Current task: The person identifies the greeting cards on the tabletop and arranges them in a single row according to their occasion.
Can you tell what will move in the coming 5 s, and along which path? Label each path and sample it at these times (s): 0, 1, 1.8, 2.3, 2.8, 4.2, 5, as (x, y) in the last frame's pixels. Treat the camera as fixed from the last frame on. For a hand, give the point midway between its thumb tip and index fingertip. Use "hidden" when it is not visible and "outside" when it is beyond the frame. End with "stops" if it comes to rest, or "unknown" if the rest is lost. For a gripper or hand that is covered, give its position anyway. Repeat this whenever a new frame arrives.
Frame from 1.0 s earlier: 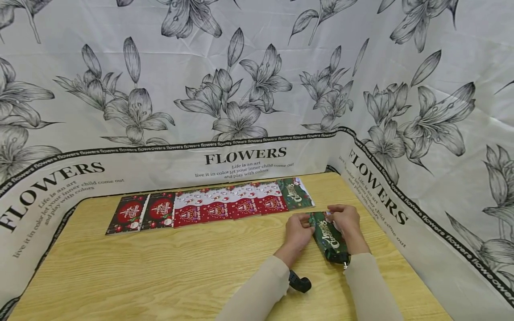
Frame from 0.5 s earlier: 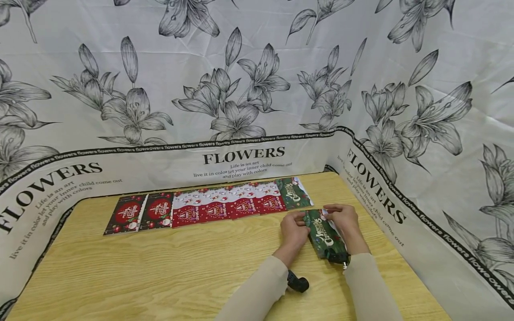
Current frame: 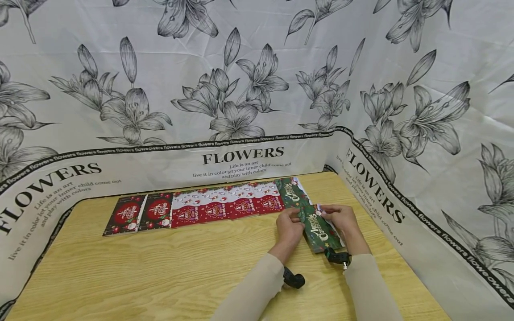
green Christmas greeting card: (320, 228) (318, 216) (307, 204) (300, 201) (300, 200) (314, 188) (316, 189)
left hand: (308, 218) (316, 229) (307, 215) (300, 212) (300, 211) (317, 203) (322, 201)
right hand: (327, 209) (330, 200) (327, 202) (324, 206) (323, 207) (339, 193) (341, 194)

